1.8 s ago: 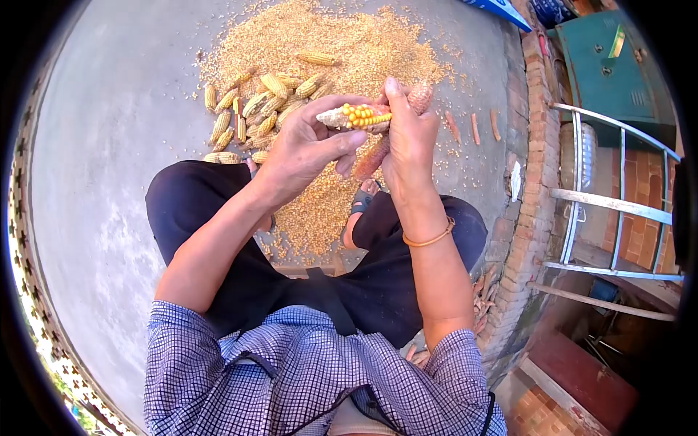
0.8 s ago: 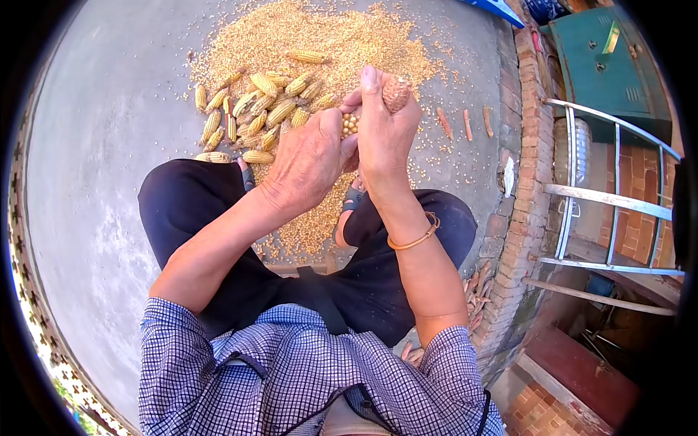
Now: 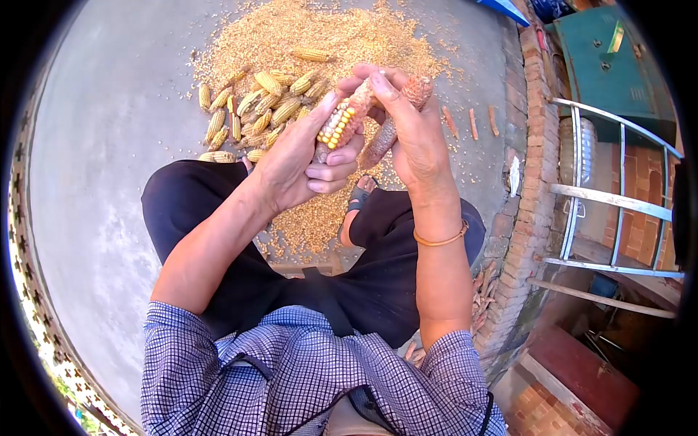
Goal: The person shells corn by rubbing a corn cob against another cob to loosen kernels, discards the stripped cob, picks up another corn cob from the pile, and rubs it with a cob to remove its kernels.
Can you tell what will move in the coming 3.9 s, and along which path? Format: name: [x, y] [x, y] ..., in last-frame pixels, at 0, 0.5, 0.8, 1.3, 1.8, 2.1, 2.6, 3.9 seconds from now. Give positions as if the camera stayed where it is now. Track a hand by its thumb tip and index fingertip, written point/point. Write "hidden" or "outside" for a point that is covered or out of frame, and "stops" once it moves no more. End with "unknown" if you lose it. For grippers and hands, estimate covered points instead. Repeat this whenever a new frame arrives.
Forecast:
partly shelled corn cob with pale tip: [342, 120] [342, 116] [340, 115] [336, 117] [341, 129] [330, 123] [340, 128] [338, 136]
bare reddish corn cob: [394, 123] [395, 124] [395, 125] [399, 131] [386, 132] [386, 138] [382, 136] [393, 133]
left hand: [329, 92]/[361, 131] [332, 95]/[358, 128] [330, 91]/[355, 130] [322, 88]/[347, 135] [336, 100]/[360, 123] [322, 92]/[349, 129] [332, 97]/[353, 141] [331, 103]/[361, 142]
right hand: [380, 76]/[358, 73] [372, 95]/[354, 83] [371, 102]/[354, 80] [369, 98]/[354, 79] [357, 101]/[352, 91] [361, 98]/[350, 91] [353, 102]/[354, 95] [353, 104]/[365, 108]

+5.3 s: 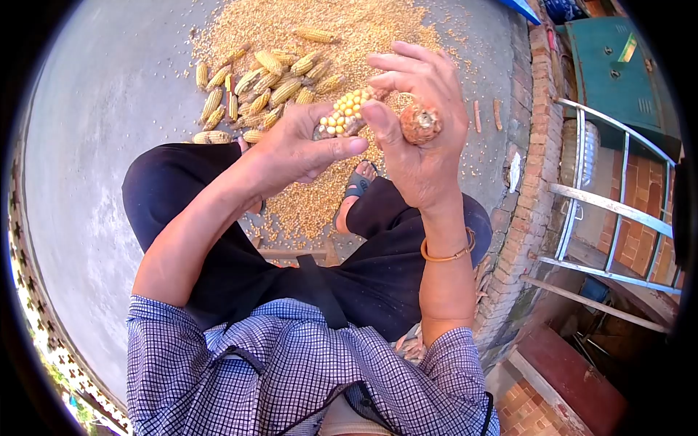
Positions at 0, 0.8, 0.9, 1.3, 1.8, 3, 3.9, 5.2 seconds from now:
partly shelled corn cob with pale tip: [349, 111] [363, 135] [364, 137] [359, 131] [352, 123] [329, 132] [327, 129] [359, 102]
bare reddish corn cob: [418, 126] [376, 95] [390, 124] [349, 112] [385, 123] [348, 109] [353, 119] [411, 125]
left hand: [364, 143]/[357, 141] [339, 157]/[340, 146] [329, 149]/[335, 139] [330, 145]/[332, 141] [319, 139]/[328, 126] [344, 135]/[344, 132] [348, 147]/[348, 142] [357, 145]/[362, 141]
right hand: [350, 109]/[386, 87] [346, 81]/[376, 102] [356, 77]/[374, 107] [314, 102]/[350, 115] [352, 70]/[364, 93] [317, 94]/[352, 104] [318, 113]/[359, 113] [379, 87]/[378, 49]

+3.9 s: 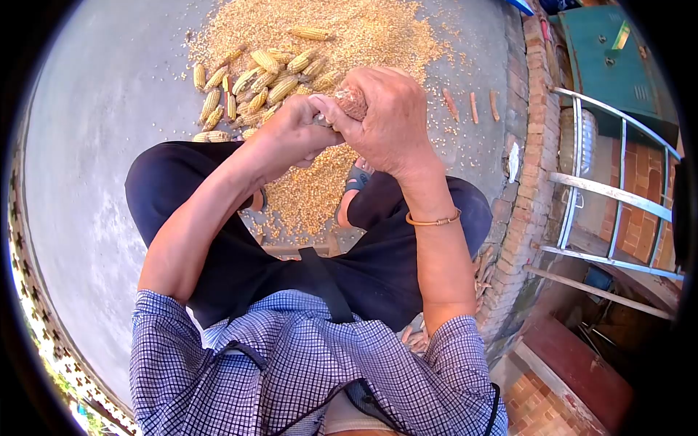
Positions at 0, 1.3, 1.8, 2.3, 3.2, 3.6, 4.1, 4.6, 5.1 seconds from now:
partly shelled corn cob with pale tip: [325, 118] [355, 89] [354, 95] [362, 85] [372, 107] [370, 114] [375, 113] [378, 111] [366, 112]
bare reddish corn cob: [350, 107] [405, 108] [391, 111] [399, 106] [411, 106] [408, 108] [412, 108] [415, 107] [408, 96]
left hand: [346, 135]/[346, 130] [354, 130]/[360, 127] [360, 128]/[363, 114] [346, 98]/[355, 91] [340, 108]/[364, 110] [344, 122]/[368, 117] [343, 129]/[370, 122] [348, 133]/[372, 138] [348, 138]/[364, 136]
right hand: [316, 102]/[356, 101] [373, 74]/[371, 39] [371, 59]/[367, 49] [390, 53]/[377, 48] [385, 61]/[386, 62] [372, 69]/[380, 71] [379, 66]/[385, 72] [383, 65]/[391, 75] [371, 65]/[381, 74]

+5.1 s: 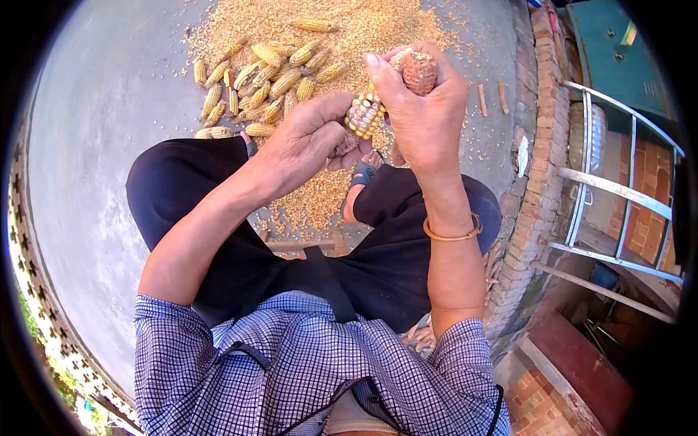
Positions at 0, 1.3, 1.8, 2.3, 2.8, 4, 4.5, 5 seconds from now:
partly shelled corn cob with pale tip: [368, 110] [386, 101] [379, 90] [369, 95] [378, 101] [370, 108] [358, 117] [364, 121]
bare reddish corn cob: [413, 93] [424, 102] [409, 99] [409, 98] [419, 101] [411, 103] [397, 103] [401, 107]
left hand: [348, 138]/[366, 135] [333, 138]/[371, 101] [359, 126]/[370, 96] [338, 128]/[374, 96] [335, 135]/[381, 104] [339, 133]/[376, 112] [341, 120]/[358, 124] [353, 125]/[353, 142]
right hand: [372, 59]/[383, 68] [399, 48]/[399, 53] [397, 42]/[379, 31] [365, 64]/[371, 48] [402, 52]/[388, 35] [372, 70]/[361, 51] [346, 85]/[348, 68] [349, 86]/[354, 80]

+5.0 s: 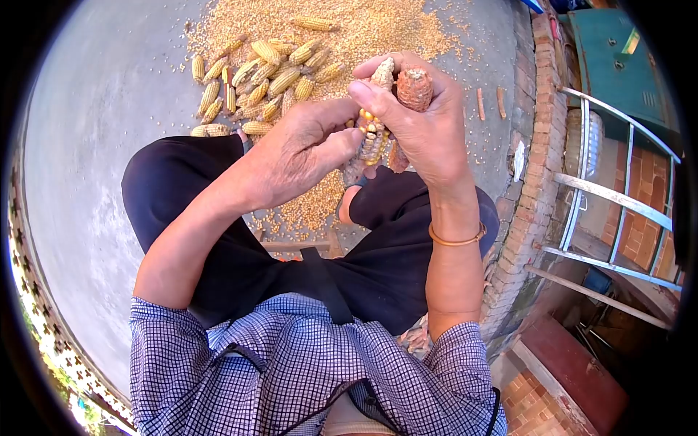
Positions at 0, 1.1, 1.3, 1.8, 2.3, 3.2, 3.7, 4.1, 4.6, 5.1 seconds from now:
partly shelled corn cob with pale tip: [370, 125] [366, 127] [364, 131] [369, 135] [364, 138] [367, 84] [368, 74] [357, 72] [351, 63] [351, 61]
bare reddish corn cob: [408, 113] [408, 117] [408, 119] [414, 118] [408, 112] [419, 125] [413, 120] [408, 123] [404, 129] [408, 129]
left hand: [360, 129]/[357, 146] [355, 114]/[369, 116] [351, 116]/[375, 111] [361, 113]/[382, 121] [355, 122]/[377, 133] [347, 86]/[372, 65] [368, 125]/[390, 64] [350, 127]/[379, 60] [346, 114]/[371, 47] [350, 112]/[376, 49]
right hand: [357, 89]/[362, 83] [359, 91]/[355, 86] [358, 94]/[356, 94] [362, 95]/[368, 106] [357, 88]/[366, 106] [390, 82]/[383, 56] [383, 85]/[378, 56] [377, 84]/[368, 57] [370, 94]/[365, 64] [369, 95]/[362, 64]

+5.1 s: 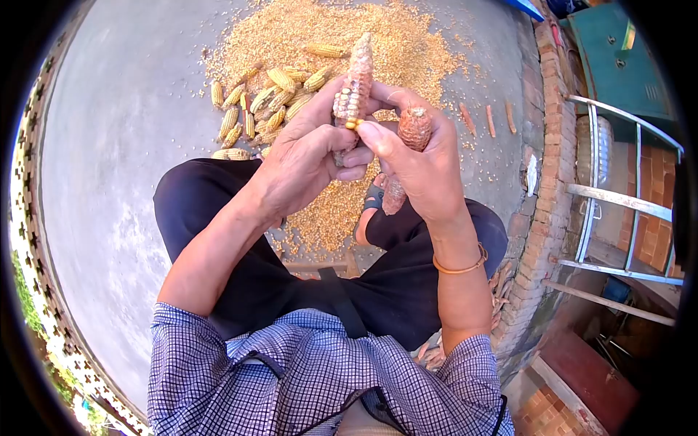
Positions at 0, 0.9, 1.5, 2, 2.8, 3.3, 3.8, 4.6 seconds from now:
partly shelled corn cob with pale tip: [352, 97] [362, 99] [370, 112] [409, 105] hidden hidden hidden hidden
bare reddish corn cob: [406, 156] [411, 155] [416, 147] [451, 144] hidden hidden [512, 136] [501, 131]
full yellow ear of corn: [320, 118] [320, 118] [320, 118] [320, 118] [320, 118] [320, 118] [320, 118] [339, 97]
left hand: [353, 143]/[375, 83] [358, 151]/[374, 86] [356, 167]/[389, 98] [365, 148]/[390, 112] [359, 185]/[380, 166] [378, 190]/[389, 183] [335, 174]/[336, 164] [324, 121]/[320, 113]
right hand: [369, 127]/[363, 99] [384, 123]/[371, 95] [392, 99]/[385, 83] [444, 89]/[435, 85] [528, 246]/[530, 250] [516, 284]/[519, 285] [499, 88]/[515, 69] [505, 96]/[508, 82]

